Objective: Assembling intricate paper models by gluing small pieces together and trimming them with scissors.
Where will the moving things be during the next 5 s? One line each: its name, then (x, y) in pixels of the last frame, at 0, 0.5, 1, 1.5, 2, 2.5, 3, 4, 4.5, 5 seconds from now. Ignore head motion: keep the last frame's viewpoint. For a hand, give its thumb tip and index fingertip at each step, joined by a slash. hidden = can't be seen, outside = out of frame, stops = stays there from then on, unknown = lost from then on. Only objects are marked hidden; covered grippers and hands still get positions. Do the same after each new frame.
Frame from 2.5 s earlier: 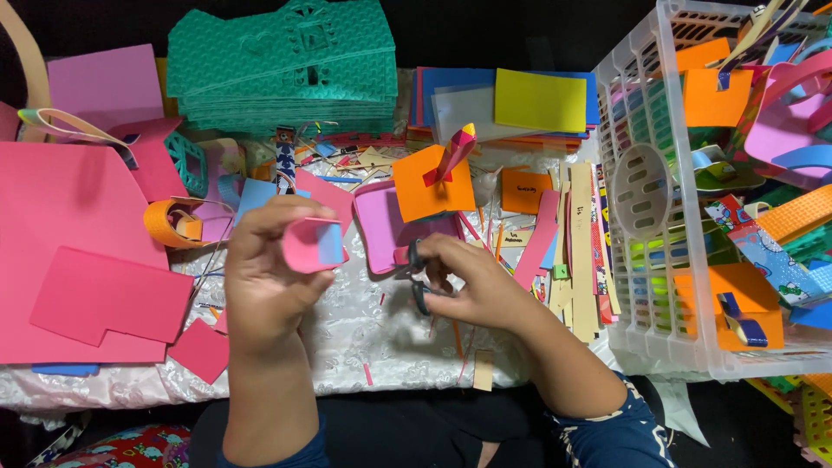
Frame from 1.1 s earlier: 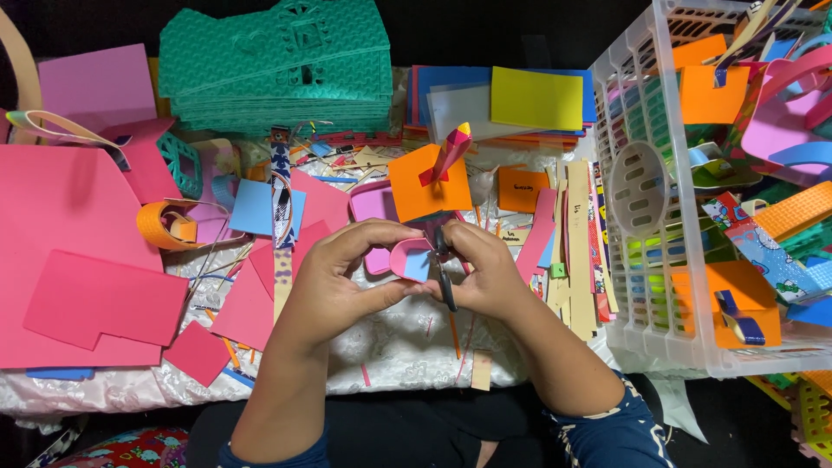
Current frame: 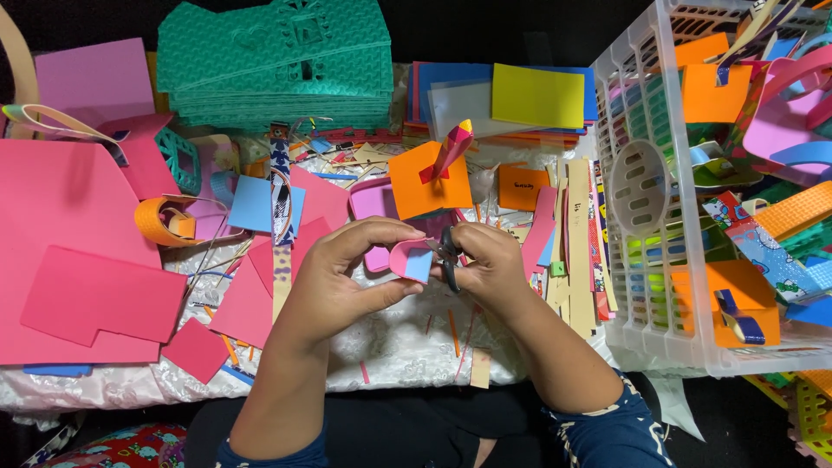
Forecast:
black-handled scissors: (446, 256) (443, 260) (443, 258) (445, 257) (445, 256) (457, 252) (454, 256) (446, 248) (434, 246) (428, 252)
small pink and blue paper model: (412, 261) (407, 263) (410, 264) (412, 267) (411, 265) (378, 251) (360, 243) (382, 217) (364, 206) (377, 205)
left hand: (425, 292)/(420, 238) (419, 291)/(416, 241) (417, 293)/(417, 243) (422, 294)/(422, 246) (416, 293)/(419, 241) (344, 263)/(365, 225) (341, 215)/(384, 217) (359, 226)/(366, 199) (360, 223)/(352, 185) (384, 223)/(360, 191)
right hand: (422, 264)/(454, 259) (420, 264)/(448, 261) (422, 263)/(450, 261) (425, 261)/(453, 261) (427, 259)/(452, 258) (430, 257)/(451, 256) (424, 263)/(444, 258) (420, 259)/(446, 252) (411, 269)/(414, 228) (413, 273)/(419, 264)

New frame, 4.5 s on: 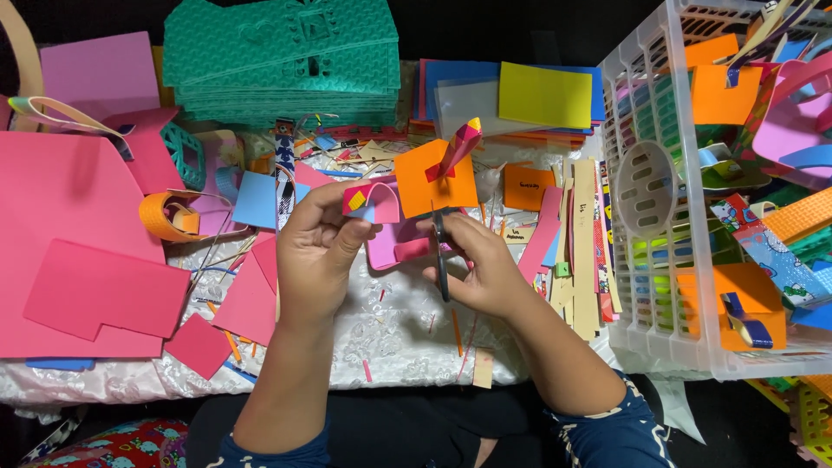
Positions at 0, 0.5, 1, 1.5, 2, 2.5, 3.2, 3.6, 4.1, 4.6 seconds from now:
small pink and blue paper model: (370, 203) (383, 202) (394, 209) (396, 210) (392, 209) (385, 211) (387, 215) (384, 218) (395, 229) (392, 230)
left hand: (366, 220)/(358, 182) (390, 221)/(366, 188) (401, 227)/(380, 195) (401, 229)/(382, 199) (398, 229)/(377, 197) (396, 230)/(378, 195) (394, 238)/(381, 203) (379, 239)/(372, 211) (396, 250)/(390, 226) (385, 246)/(382, 224)
right hand: (416, 267)/(419, 226) (418, 272)/(424, 262) (419, 267)/(428, 264) (420, 266)/(429, 264) (418, 266)/(428, 262) (419, 264)/(429, 261) stops

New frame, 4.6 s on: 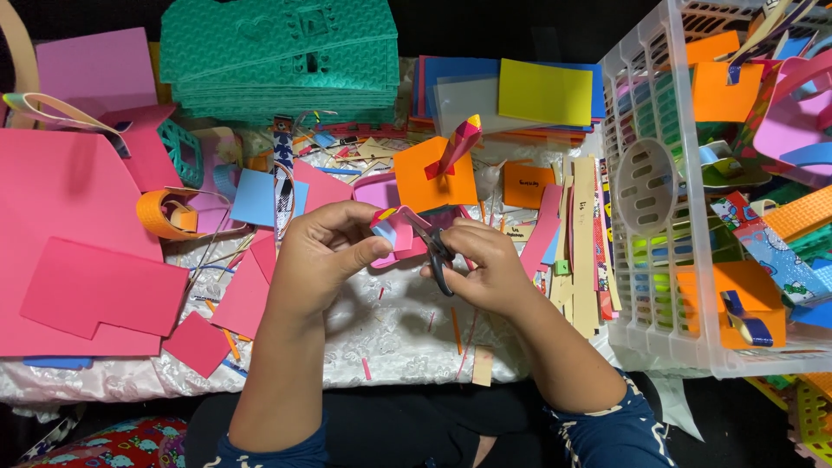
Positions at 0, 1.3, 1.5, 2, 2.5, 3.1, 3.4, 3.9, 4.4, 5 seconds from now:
black-handled scissors: (433, 244) (438, 231) (437, 234) (438, 241) (434, 254) (432, 262) (432, 273) (437, 278) (445, 244) (449, 246)
small pink and blue paper model: (391, 227) (398, 205) (401, 213) (397, 218) (401, 239) (397, 255) (386, 277) (369, 224) (416, 205) (432, 215)
left hand: (384, 244)/(381, 222) (401, 230)/(387, 187) (405, 241)/(395, 199) (395, 246)/(389, 208) (399, 261)/(395, 231) (390, 280)/(391, 239) (376, 296)/(393, 262) (365, 251)/(369, 205) (421, 229)/(396, 193) (413, 223)/(404, 210)
right hand: (417, 264)/(434, 261) (426, 247)/(436, 245) (422, 254)/(439, 253) (422, 255)/(437, 252) (415, 269)/(435, 264) (414, 274)/(437, 271) (412, 292)/(433, 274) (416, 300)/(424, 276) (425, 266)/(438, 255) (427, 258)/(442, 252)

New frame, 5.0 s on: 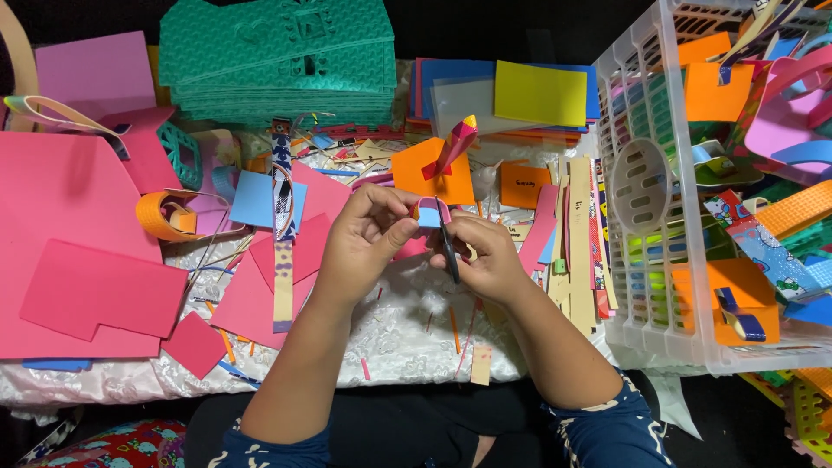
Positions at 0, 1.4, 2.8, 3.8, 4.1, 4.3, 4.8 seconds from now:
black-handled scissors: (446, 244) (431, 231) stops
small pink and blue paper model: (429, 213) (384, 177) (389, 186) (397, 196) (392, 195) (390, 195) (393, 208)
left hand: (410, 221)/(401, 209) (361, 183)/(369, 171) (394, 204)/(379, 172) (400, 213)/(388, 181) (396, 214)/(384, 181) (393, 212)/(382, 181) (391, 223)/(386, 190)

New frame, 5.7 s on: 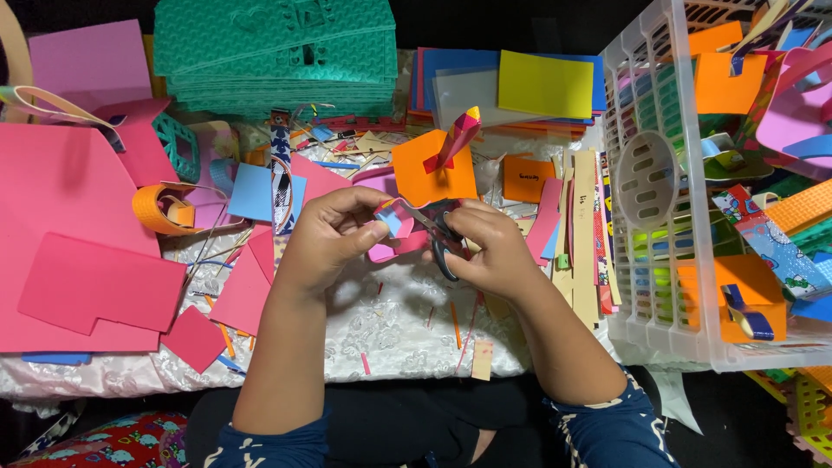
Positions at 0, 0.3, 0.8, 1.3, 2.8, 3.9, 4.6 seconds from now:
black-handled scissors: (435, 230) (437, 225) (437, 223) (435, 234) (435, 257) (462, 233) (465, 243)
small pink and blue paper model: (393, 218) (392, 212) (389, 203) (393, 220) (396, 260) (384, 202) (407, 205)
left hand: (386, 226)/(392, 205) (381, 216)/(395, 185) (399, 226)/(387, 177) (401, 246)/(394, 202) (390, 284)/(394, 241) (399, 225)/(366, 188) (424, 224)/(383, 198)
right hand: (428, 248)/(441, 238) (433, 242)/(445, 235) (438, 237)/(446, 234) (432, 252)/(443, 241) (421, 269)/(440, 260) (437, 244)/(442, 216) (436, 264)/(435, 231)

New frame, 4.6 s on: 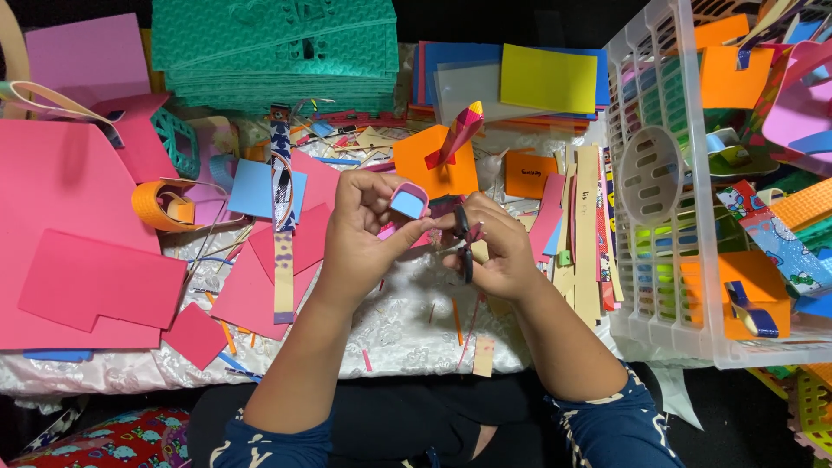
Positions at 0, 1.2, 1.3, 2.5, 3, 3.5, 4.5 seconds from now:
black-handled scissors: (467, 239) (484, 229) (485, 229) (458, 235) (422, 249) (387, 285) (391, 287)
small pink and blue paper model: (408, 202) (432, 221) (432, 224) (391, 196) (309, 162) (346, 163) (365, 175)
left hand: (425, 221)/(384, 194) (435, 241)/(418, 202) (437, 247)/(424, 198) (365, 196)/(408, 176) (283, 164)/(316, 130) (321, 164)/(352, 134) (370, 200)/(372, 144)
right hand: (438, 260)/(436, 227) (461, 251)/(446, 205) (461, 253)/(446, 208) (431, 252)/(422, 214) (416, 265)/(412, 233) (403, 297)/(403, 269) (399, 283)/(403, 278)

